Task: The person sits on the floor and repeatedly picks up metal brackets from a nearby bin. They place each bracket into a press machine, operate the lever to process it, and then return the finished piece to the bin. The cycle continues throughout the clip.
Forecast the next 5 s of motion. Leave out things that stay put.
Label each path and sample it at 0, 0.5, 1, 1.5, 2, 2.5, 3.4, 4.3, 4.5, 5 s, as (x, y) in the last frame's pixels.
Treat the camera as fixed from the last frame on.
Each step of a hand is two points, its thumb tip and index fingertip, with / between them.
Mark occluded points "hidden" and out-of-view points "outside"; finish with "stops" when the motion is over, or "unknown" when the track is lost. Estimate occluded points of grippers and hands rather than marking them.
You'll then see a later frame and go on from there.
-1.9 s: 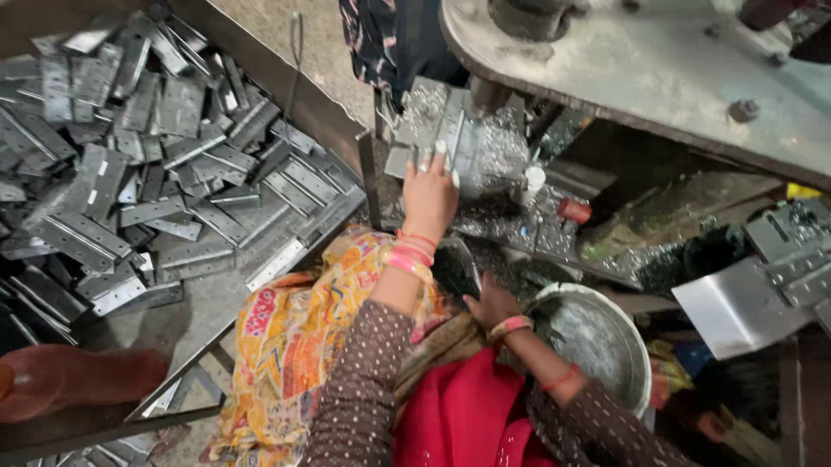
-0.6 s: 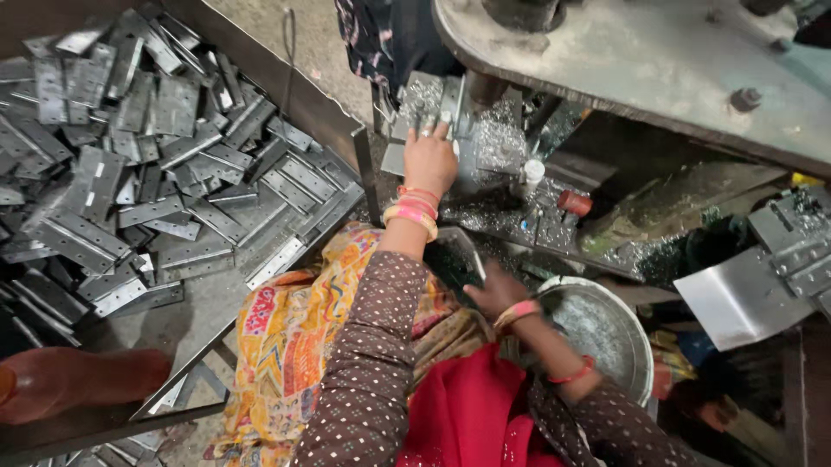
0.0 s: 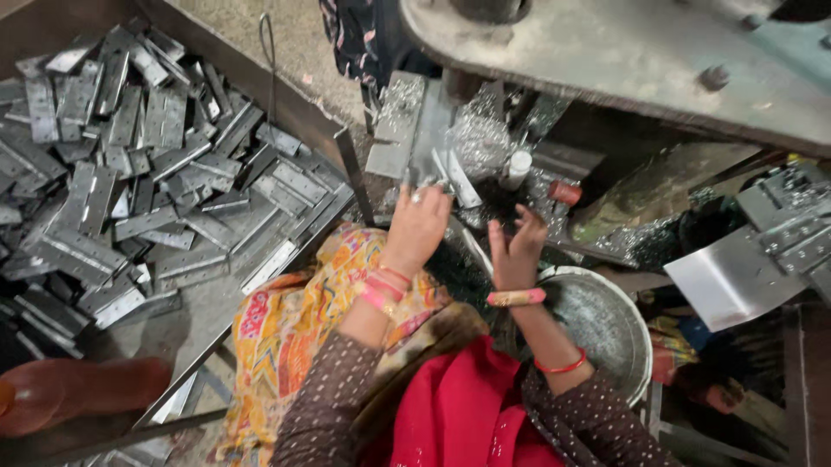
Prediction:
steel hinge bracket: (451, 179) (431, 150) (435, 162) (436, 138) (440, 123) (442, 116) (441, 102) (432, 98) stops
steel hinge bracket: hidden hidden hidden hidden hidden hidden hidden (73, 234) (91, 238) (297, 190)
bent metal press lever: (478, 252) (473, 249) (472, 246) (465, 260) (467, 261) (470, 245) (467, 260) (515, 228) (515, 229) (475, 245)
left hand: (444, 207)/(443, 196) (440, 160)/(437, 156) (460, 195)/(432, 183) (440, 182)/(430, 171) (437, 161)/(434, 155) (442, 159)/(441, 156) (438, 151)/(440, 151) (104, 239)/(55, 247) (109, 251)/(79, 255) (294, 219)/(295, 206)
right hand: (493, 223)/(520, 205) (486, 226)/(513, 208) (482, 227)/(505, 208) (453, 281)/(473, 256) (461, 277)/(479, 259) (460, 274)/(483, 254) (458, 283)/(476, 267) (504, 253)/(525, 226) (504, 254)/(527, 231) (464, 266)/(482, 238)

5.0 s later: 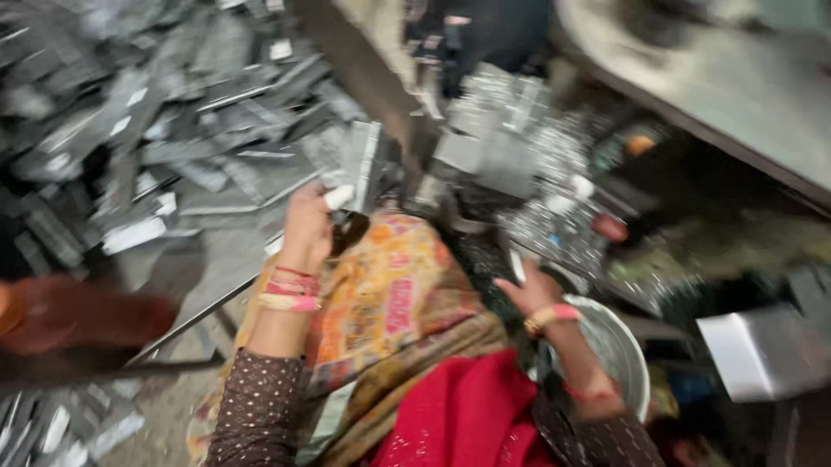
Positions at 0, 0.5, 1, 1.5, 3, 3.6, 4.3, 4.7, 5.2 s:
steel hinge bracket: (357, 162) (496, 170) (506, 151) (507, 148) (514, 132) (510, 172) (491, 146) (506, 155) (513, 150)
bent metal press lever: (514, 262) (500, 259) (500, 260) (500, 252) (493, 278) (506, 250) (506, 252) (504, 255) (495, 274)
left hand: (346, 192)/(349, 178) (487, 205)/(470, 179) (492, 185)/(489, 172) (493, 181)/(489, 170) (502, 148)/(501, 143) (489, 210)/(488, 197) (514, 170)/(511, 162) (495, 194)/(480, 174) (501, 193)/(492, 182)
right hand: (499, 281)/(522, 256) (486, 282)/(514, 273) (485, 285)/(511, 275) (487, 283)/(515, 271) (486, 292)/(508, 280) (492, 268)/(517, 263) (492, 274)/(516, 264) (489, 276)/(515, 270) (486, 294)/(508, 283)

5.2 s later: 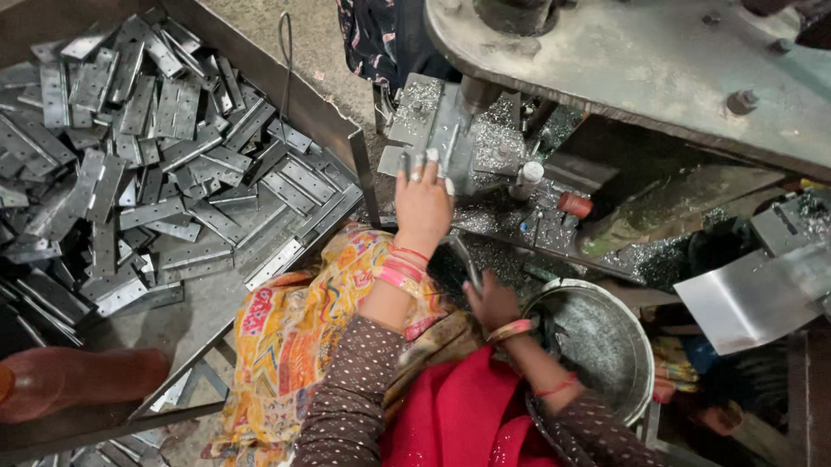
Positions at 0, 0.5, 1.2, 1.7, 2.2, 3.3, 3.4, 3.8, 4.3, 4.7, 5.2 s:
steel hinge bracket: (449, 149) (451, 144) (452, 134) (454, 127) (454, 122) (454, 103) (454, 103) (454, 103) (454, 103) hidden hidden
steel hinge bracket: hidden hidden hidden hidden hidden hidden hidden (216, 161) (442, 170) (450, 150) (449, 156)
bent metal press lever: (470, 269) (473, 245) (471, 263) (475, 246) (471, 259) (503, 243) (501, 251) (491, 258) (474, 251) (471, 249) (468, 262)
left hand: (449, 191)/(439, 182) (445, 179)/(441, 176) (447, 169)/(442, 158) (451, 170)/(448, 168) (448, 178)/(447, 172) (264, 172)/(253, 156) (250, 150)/(228, 137) (228, 165)/(228, 161) (446, 224)/(453, 203) (445, 190)/(441, 182) (447, 201)/(435, 189)
right hand: (464, 289)/(484, 275) (466, 279)/(490, 263) (463, 283)/(486, 264) (462, 277)/(488, 260) (464, 284)/(488, 265) (490, 268)/(517, 250) (485, 271)/(508, 248) (478, 281)/(504, 268) (464, 275)/(488, 262) (462, 276)/(487, 262) (462, 285)/(483, 273)

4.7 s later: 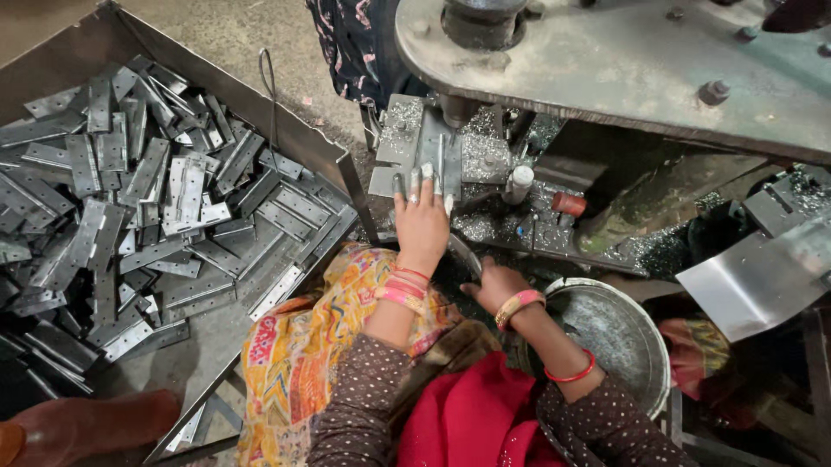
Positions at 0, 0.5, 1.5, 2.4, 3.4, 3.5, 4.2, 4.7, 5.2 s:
steel hinge bracket: (440, 163) (439, 170) (436, 153) (442, 147) (449, 168) (440, 150) (441, 169) (438, 168) (439, 155)
bent metal press lever: (471, 259) (470, 273) (472, 267) (473, 284) (472, 263) (472, 262) (466, 255) (472, 279) (473, 282)
left hand: (439, 204)/(434, 196) (442, 215)/(429, 204) (440, 193)/(432, 186) (437, 162)/(435, 164) (444, 194)/(432, 182) (439, 170)/(437, 159) (445, 208)/(437, 193) (433, 207)/(428, 194) (435, 197)/(431, 185)
right hand: (465, 288)/(489, 271) (466, 297)/(486, 283) (466, 294)/(487, 272) (469, 301)/(487, 289) (479, 255)/(508, 231) (477, 257)/(507, 233) (474, 264)/(497, 242) (464, 305)/(485, 278) (462, 302)/(480, 287)

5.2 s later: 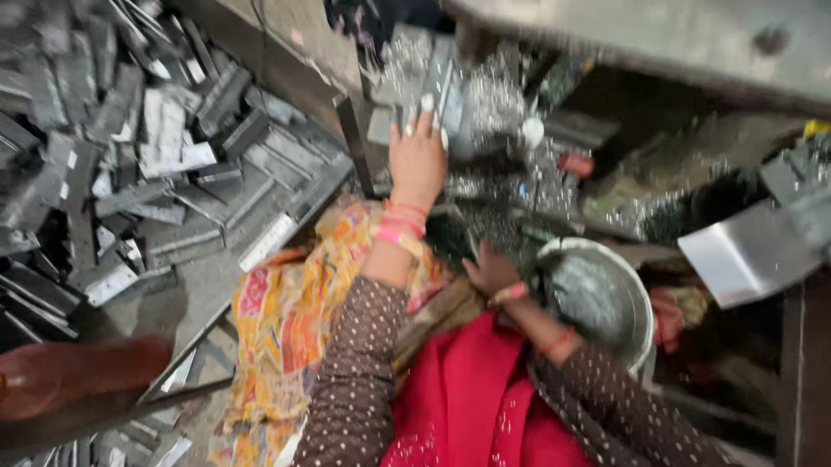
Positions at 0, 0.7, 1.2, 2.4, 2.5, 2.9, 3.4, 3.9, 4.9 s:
steel hinge bracket: (445, 101) (448, 89) (447, 86) (446, 57) (446, 57) (446, 57) (446, 57) (446, 57) hidden
steel hinge bracket: hidden hidden hidden (179, 149) (189, 162) (402, 144) (440, 121) (441, 114) (443, 100)
bent metal press lever: (470, 240) (470, 237) (469, 242) (509, 218) (503, 219) (478, 216) (471, 215) (466, 237) (467, 207)
left hand: (438, 148)/(434, 134) (444, 148)/(441, 131) (441, 117)/(440, 114) (186, 163)/(181, 160) (202, 176)/(176, 160) (388, 170)/(383, 148) (443, 154)/(434, 142) (435, 152)/(430, 145) (440, 147)/(437, 138)
right hand: (458, 259)/(477, 245) (460, 258)/(483, 240) (459, 258)/(481, 245) (494, 238)/(518, 220) (491, 240)/(516, 226) (470, 239)/(497, 225) (462, 242)/(488, 228) (458, 262)/(478, 243) (462, 243)/(488, 222)

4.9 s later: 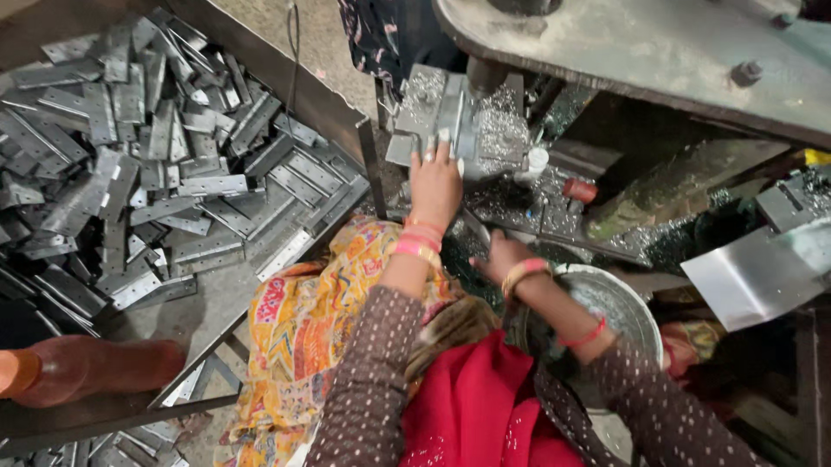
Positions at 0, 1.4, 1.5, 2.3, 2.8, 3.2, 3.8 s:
steel hinge bracket: (457, 127) (454, 158) (455, 173) (429, 152) (457, 139) (455, 140) (457, 127)
bent metal press lever: (478, 228) (476, 223) (485, 244) (484, 241) (482, 234) (478, 256) (479, 261)
left hand: (453, 170)/(451, 162) (450, 209)/(448, 196) (446, 209)/(445, 192) (432, 178)/(407, 167) (464, 166)/(446, 165) (452, 175)/(443, 172) (455, 184)/(448, 178)
right hand: (473, 264)/(498, 244) (486, 232)/(509, 220) (494, 232)/(516, 219) (494, 232)/(512, 221) (480, 248)/(501, 237) (468, 274)/(490, 256) (470, 285)/(492, 268)

